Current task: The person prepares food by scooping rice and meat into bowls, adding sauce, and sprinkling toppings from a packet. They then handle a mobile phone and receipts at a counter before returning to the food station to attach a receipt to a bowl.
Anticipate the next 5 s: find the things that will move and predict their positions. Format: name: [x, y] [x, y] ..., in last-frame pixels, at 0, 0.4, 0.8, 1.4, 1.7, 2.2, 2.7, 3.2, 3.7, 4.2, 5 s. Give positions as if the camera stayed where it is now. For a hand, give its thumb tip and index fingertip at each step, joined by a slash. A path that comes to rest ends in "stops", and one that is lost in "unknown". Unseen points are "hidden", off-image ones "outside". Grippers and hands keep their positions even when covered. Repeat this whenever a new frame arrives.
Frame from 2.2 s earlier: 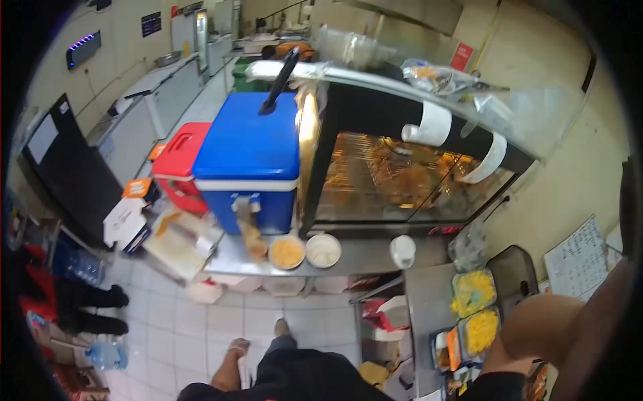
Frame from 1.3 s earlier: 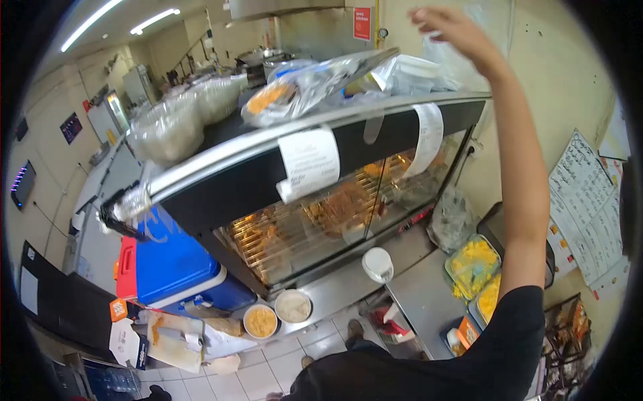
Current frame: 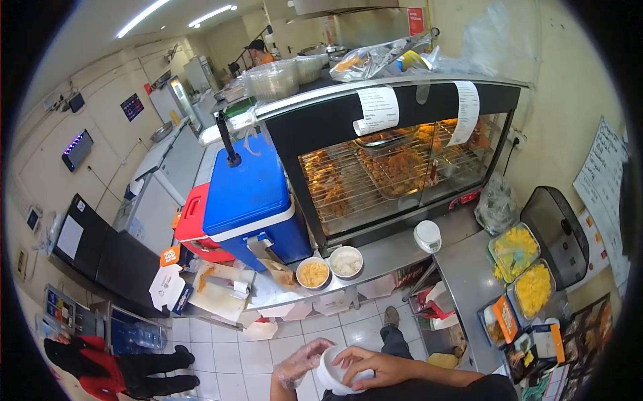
stack of white divided plastic trays: [344, 370] outside outside outside outside [335, 380] [389, 318] [422, 259] [376, 326] [353, 346] [478, 45]
left hand: [319, 358]/[331, 345] [315, 379]/[327, 364] [333, 376]/[333, 360] [324, 378]/[324, 362] [316, 387]/[317, 377] [350, 375]/[348, 361] [383, 331]/[385, 315] [402, 278]/[401, 269] [376, 301]/[371, 298] [342, 336]/[351, 324] [457, 28]/[455, 28]
right hand: [352, 383]/[346, 378] [329, 381]/[321, 376] [337, 377]/[334, 374] [329, 381]/[328, 377] [330, 383]/[327, 380] [355, 361]/[354, 358] [387, 318]/[389, 313] [411, 274]/[409, 266] [388, 306]/[386, 301] [434, 294]/[440, 291] [452, 296]/[448, 296]

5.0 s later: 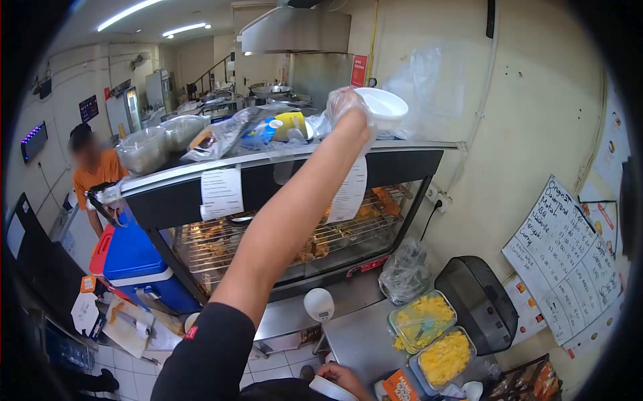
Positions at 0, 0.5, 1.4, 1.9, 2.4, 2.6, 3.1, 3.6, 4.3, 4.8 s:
stack of white divided plastic trays: [380, 106] [376, 112] [369, 121] stops
white divided plastic tray: hidden hidden hidden [272, 342] [292, 321] stops
white divided plastic tray: hidden hidden hidden [331, 315] [347, 296] [352, 290] stops
long curled Gyu Gyu Gank receipt: [221, 193] [221, 193] [221, 193] [221, 193] [221, 193] [221, 193] [233, 198] [235, 212] stops
left hand: [351, 87]/[351, 87] [400, 91]/[390, 81] [261, 337]/[269, 333] [253, 336]/[260, 321] [259, 287]/[247, 266] [225, 235]/[190, 207] [246, 239]/[229, 220] [247, 262]/[243, 248] [246, 273]/[241, 260] [245, 274]/[241, 261]
right hand: [321, 375]/[317, 375] [354, 372]/[348, 353] [278, 350]/[277, 346] [331, 317]/[333, 318] [296, 243]/[301, 231] [232, 190]/[232, 172] [221, 191]/[223, 171] stops

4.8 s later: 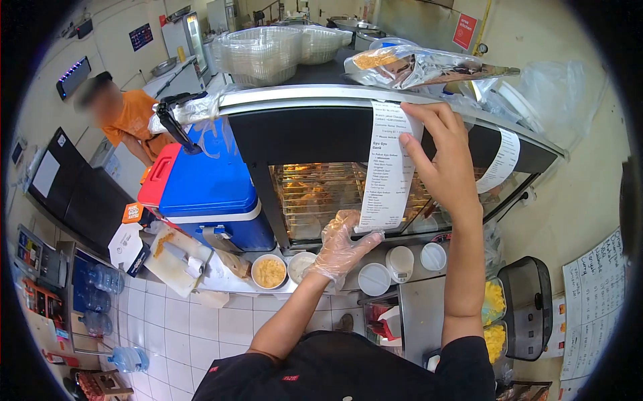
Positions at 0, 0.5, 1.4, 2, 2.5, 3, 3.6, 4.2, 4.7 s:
white divided plastic tray: [374, 280] [374, 280] [374, 280] [374, 280] [375, 277] [407, 262] [403, 259] stops
long curled Gyu Gyu Gank receipt: [390, 167] [388, 167] [388, 148] [393, 143] stops
left hand: [377, 237]/[368, 217] [377, 234]/[370, 220] [342, 246]/[335, 233] [255, 319]/[253, 312] [265, 291]/[267, 292] [263, 286]/[263, 288] [256, 332]/[257, 335] [256, 335]/[255, 338] [255, 341]/[255, 346]

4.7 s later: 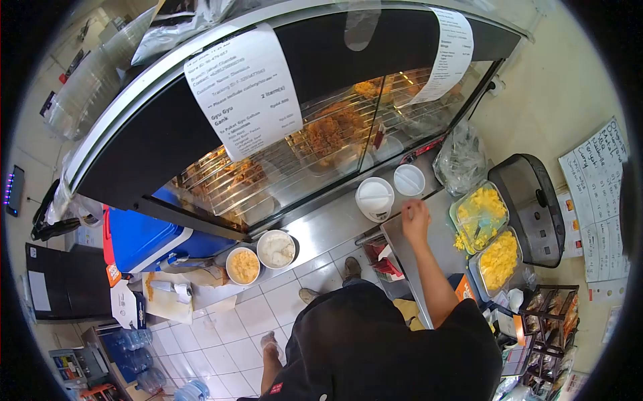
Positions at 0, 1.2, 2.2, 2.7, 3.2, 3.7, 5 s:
small steel pan of meat: hidden [400, 115] [420, 124] [439, 196] [430, 227] stops
teal measuring scoop: hidden hidden hidden [433, 191] [433, 191] [426, 228] [433, 228]
left hand: [271, 330]/[273, 335] [282, 328]/[280, 332] [293, 317]/[290, 321] [278, 312]/[279, 316] [363, 239]/[362, 232] [405, 229]/[403, 228] [405, 239]/[402, 243]
right hand: [403, 208]/[406, 202] [406, 155]/[409, 138] [431, 137]/[429, 134] [450, 223]/[449, 226] [444, 245]/[451, 242] [443, 239]/[448, 239] [439, 245]/[441, 246]

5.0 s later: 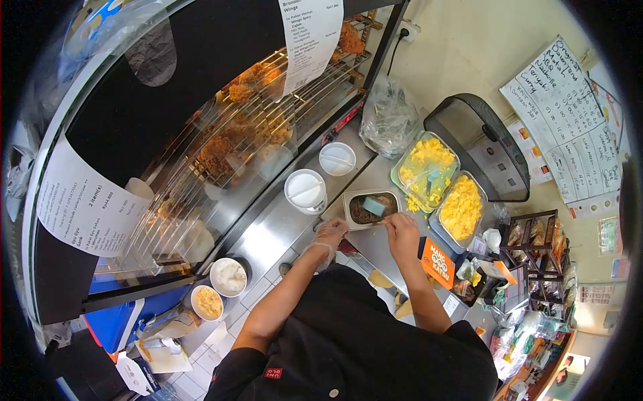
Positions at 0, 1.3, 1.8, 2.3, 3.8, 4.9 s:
teal measuring scoop: [374, 207] [365, 206] [358, 210] [367, 213] [385, 210] [307, 179]
right hand: [385, 224]/[387, 224] [377, 220]/[382, 222] [370, 219]/[376, 224] [388, 216]/[391, 222] [407, 218]/[408, 221] [321, 181]/[326, 181]

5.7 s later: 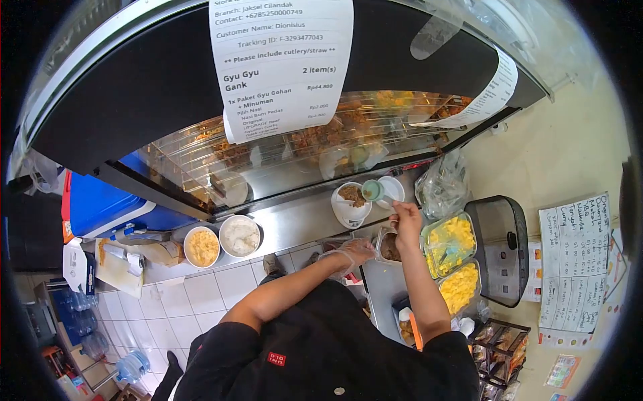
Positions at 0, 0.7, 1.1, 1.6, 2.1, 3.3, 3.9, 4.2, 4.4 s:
white divided plastic tray: [352, 202] [352, 202] [352, 202] [352, 202] [352, 202] [352, 202] [355, 201] [362, 205] [369, 212]
small steel pan of meat: [393, 247] [400, 248] [398, 249] [402, 238] [426, 162] hidden hidden hidden hidden
teal measuring scoop: [373, 190] [403, 252] [403, 251] [405, 245] [431, 169] hidden hidden hidden hidden
left hand: [376, 255]/[370, 254] [377, 254]/[373, 252] [374, 251]/[371, 248] [381, 229]/[380, 225] [328, 228]/[328, 223] [236, 257]/[237, 258] [199, 263]/[198, 264] [193, 272]/[189, 275] [206, 270]/[201, 272]
right hand: [396, 206]/[398, 206] [429, 256]/[430, 260] [422, 260]/[420, 261] [416, 258]/[420, 260] [441, 183]/[443, 187] [373, 207]/[375, 205] [373, 208]/[372, 205] [380, 212]/[378, 210] [387, 218]/[385, 216]

